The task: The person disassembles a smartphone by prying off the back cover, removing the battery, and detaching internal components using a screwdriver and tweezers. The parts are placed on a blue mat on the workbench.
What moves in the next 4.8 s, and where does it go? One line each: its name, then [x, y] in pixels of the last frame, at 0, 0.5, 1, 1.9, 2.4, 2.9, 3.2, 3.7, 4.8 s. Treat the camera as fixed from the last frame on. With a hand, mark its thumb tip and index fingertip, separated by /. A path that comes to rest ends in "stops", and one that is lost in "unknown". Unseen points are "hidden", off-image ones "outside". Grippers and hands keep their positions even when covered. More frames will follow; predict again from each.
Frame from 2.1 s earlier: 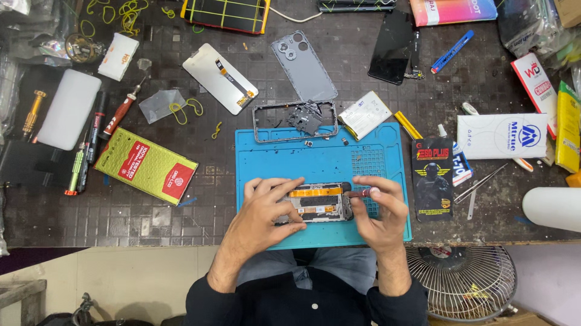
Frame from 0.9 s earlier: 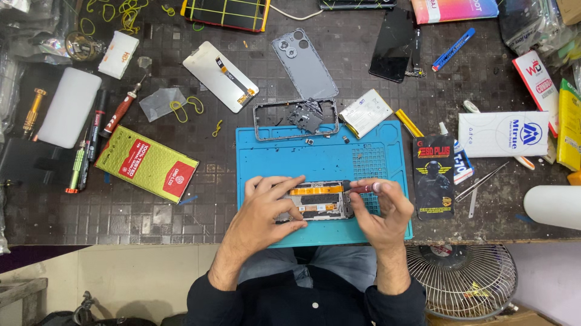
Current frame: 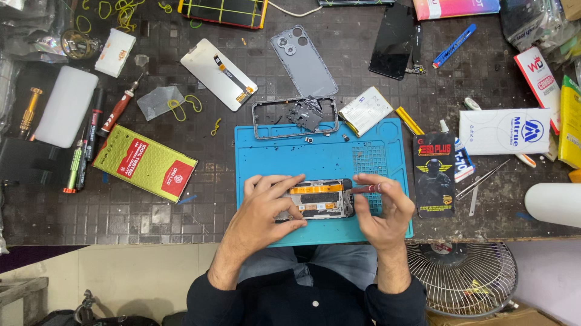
pink precision screwdriver: [364, 189] [363, 189] [368, 185] [364, 189] [383, 188] [379, 193] [379, 190] [395, 186] [391, 176]
left hand: [304, 229]/[294, 220] [304, 230]/[294, 221] [305, 229]/[294, 220] [305, 229]/[294, 221] [305, 226]/[300, 217] [338, 200]/[334, 194] [341, 197]/[338, 192] [297, 159]/[293, 154] [351, 229]/[342, 180]
right hand: [357, 195]/[383, 185] [352, 196]/[379, 183] [358, 194]/[386, 180] [356, 196]/[383, 185] [372, 190]/[410, 175] [372, 193]/[409, 176] [372, 192]/[409, 174] [387, 187]/[426, 175] [386, 175]/[417, 159]

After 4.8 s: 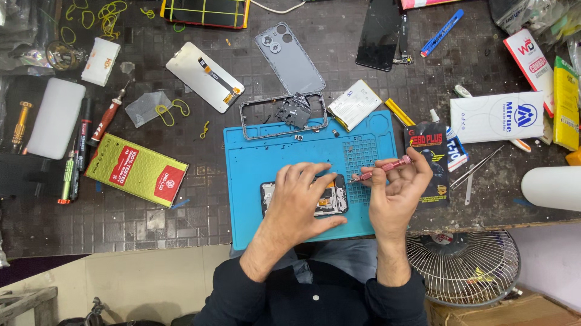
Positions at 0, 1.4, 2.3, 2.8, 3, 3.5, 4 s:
pink precision screwdriver: [381, 168] [385, 162] [375, 148] stops
flat metal pry tool: [469, 186] [469, 186] [469, 186] [466, 178] [467, 175] [461, 183] [456, 203]
right hand: [377, 168]/[406, 150] [379, 169]/[401, 155] [466, 196]/[473, 200] [469, 196]/[471, 203] [465, 195]/[467, 203] [462, 206]/[466, 192] [451, 234]/[458, 225]

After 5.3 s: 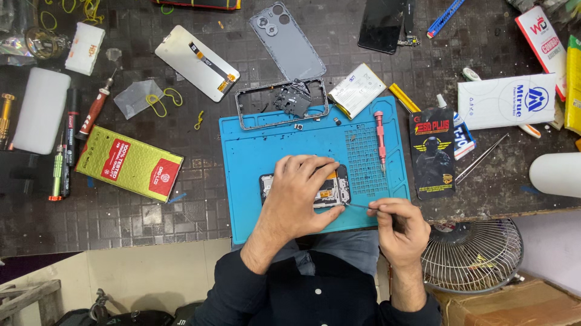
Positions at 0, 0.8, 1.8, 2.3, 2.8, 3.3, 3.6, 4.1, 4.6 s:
flat metal pry tool: [365, 207] [363, 213] [350, 221] [354, 220] [365, 216] [369, 211] [364, 213] [366, 204] [372, 200]
black loudspeaker module: [344, 185] [344, 185] [344, 185] [344, 185] [350, 182] [351, 183] [350, 183] [356, 184] [359, 180]
left hand: [341, 210]/[336, 164] [341, 209]/[335, 164] [337, 209]/[336, 164] [336, 207]/[335, 164] [336, 208]/[334, 165] [337, 207]/[344, 165] [337, 206]/[351, 175] [336, 208]/[352, 179] [338, 206]/[354, 184]
right hand: [379, 209]/[385, 206] [367, 214]/[377, 213] [350, 241]/[354, 239] [357, 231]/[364, 236] [368, 221]/[379, 226] [373, 217]/[383, 217] [372, 222]/[380, 224] [366, 214]/[374, 219] [375, 208]/[384, 211]

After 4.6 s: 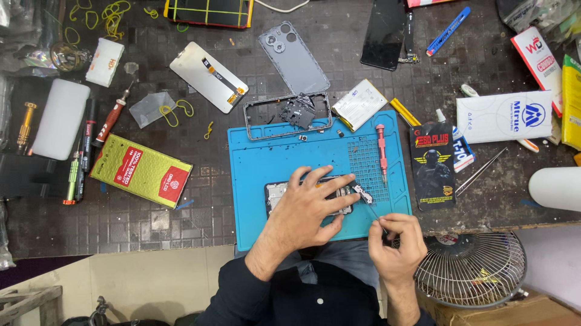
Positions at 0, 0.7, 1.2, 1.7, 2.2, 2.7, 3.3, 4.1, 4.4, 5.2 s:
flat metal pry tool: [374, 213] [390, 207] [389, 210] [390, 208] [387, 208] [388, 208] [384, 209] [384, 208] [385, 209] [358, 216]
black loudspeaker module: [361, 193] [370, 188] [348, 168] [270, 161] [272, 149] [258, 151] [261, 141] [281, 132] stops
left hand: [341, 218]/[357, 196] [340, 219]/[348, 190] [332, 207]/[330, 175] [258, 190]/[253, 165] [255, 183]/[255, 158] [238, 179]/[238, 158] [245, 169]/[242, 145] [268, 160]/[266, 141] [269, 164]/[266, 151] [312, 193]/[310, 177]
right hand: [377, 220]/[386, 224] [391, 216]/[400, 218] [390, 217]/[399, 219] [388, 218]/[396, 220] [385, 217]/[392, 221] [383, 215]/[390, 219] [381, 214]/[389, 218] [381, 214]/[388, 217] [381, 214]/[389, 218] [364, 226]/[371, 228]

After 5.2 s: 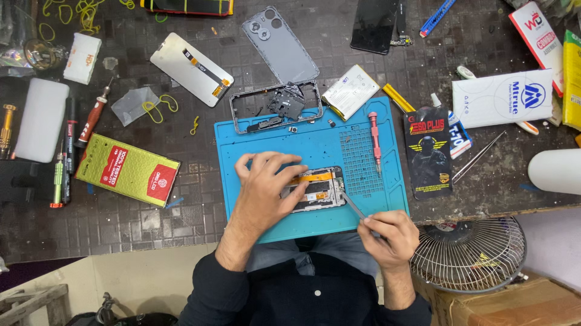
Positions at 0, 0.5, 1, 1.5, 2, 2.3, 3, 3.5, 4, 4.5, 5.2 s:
flat metal pry tool: [355, 208] [353, 209] [353, 207] [354, 207] [353, 206] [354, 206] [385, 172] [383, 144] stops
orange flex cable: [315, 177] [316, 175] [316, 173] [313, 171] [310, 168] [307, 166] [301, 169] [300, 180] [307, 182] [310, 187] [310, 187]
small charging circuit board: [339, 178] [339, 178] [341, 172] [341, 164] [337, 160] [334, 157] [333, 157] [315, 200] [332, 187] [325, 187] [320, 187]
left hand: [306, 186]/[304, 169] [306, 180]/[306, 172] [303, 177]/[303, 172] [304, 176]/[301, 170] [297, 171]/[295, 166] [294, 169]/[291, 164] [292, 172]/[290, 166] [287, 175]/[286, 166] [297, 185]/[272, 167] [310, 190]/[309, 180] [306, 186]/[307, 181]
right hand: [361, 217]/[369, 220] [359, 218]/[365, 220] [358, 216]/[365, 219] [359, 215]/[367, 218] [359, 213]/[368, 218] [362, 213]/[370, 218] [387, 186]/[398, 187] [316, 203]/[332, 180] [327, 188]/[333, 182] [329, 189]/[327, 185] [323, 187]/[320, 185]

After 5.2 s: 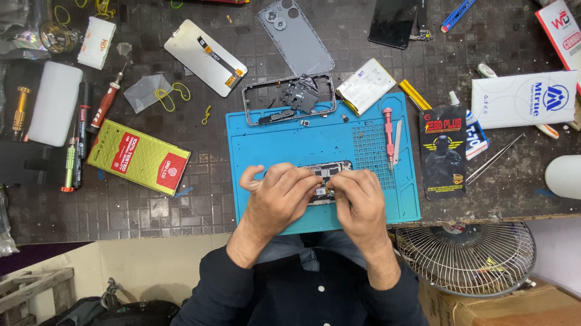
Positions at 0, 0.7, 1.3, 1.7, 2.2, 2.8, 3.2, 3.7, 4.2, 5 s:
orange flex cable: [322, 185] [313, 150] [304, 115] [299, 121] stops
small charging circuit board: [329, 184] [333, 185] [340, 182] [340, 180] [342, 179] [337, 178] [338, 177] [346, 175] stops
thin black antenna wire: hidden hidden hidden hidden hidden hidden [326, 168] [300, 151] [309, 146] [272, 105]
left hand: [316, 183]/[317, 178] [299, 163]/[299, 155] [317, 156]/[317, 116] [331, 180]/[332, 173] [334, 185]/[330, 173] [333, 184]/[330, 176] [323, 171]/[318, 165] [297, 136]/[290, 133] [270, 129]/[266, 126] [244, 118]/[241, 118]
right hand: [333, 185]/[331, 182] [337, 186]/[336, 183] [344, 185]/[344, 182] [344, 188]/[344, 186] [350, 180]/[351, 177] [344, 180]/[343, 177] [340, 182]/[345, 174] [348, 180]/[354, 170] [346, 178]/[349, 168] [346, 177]/[349, 169]

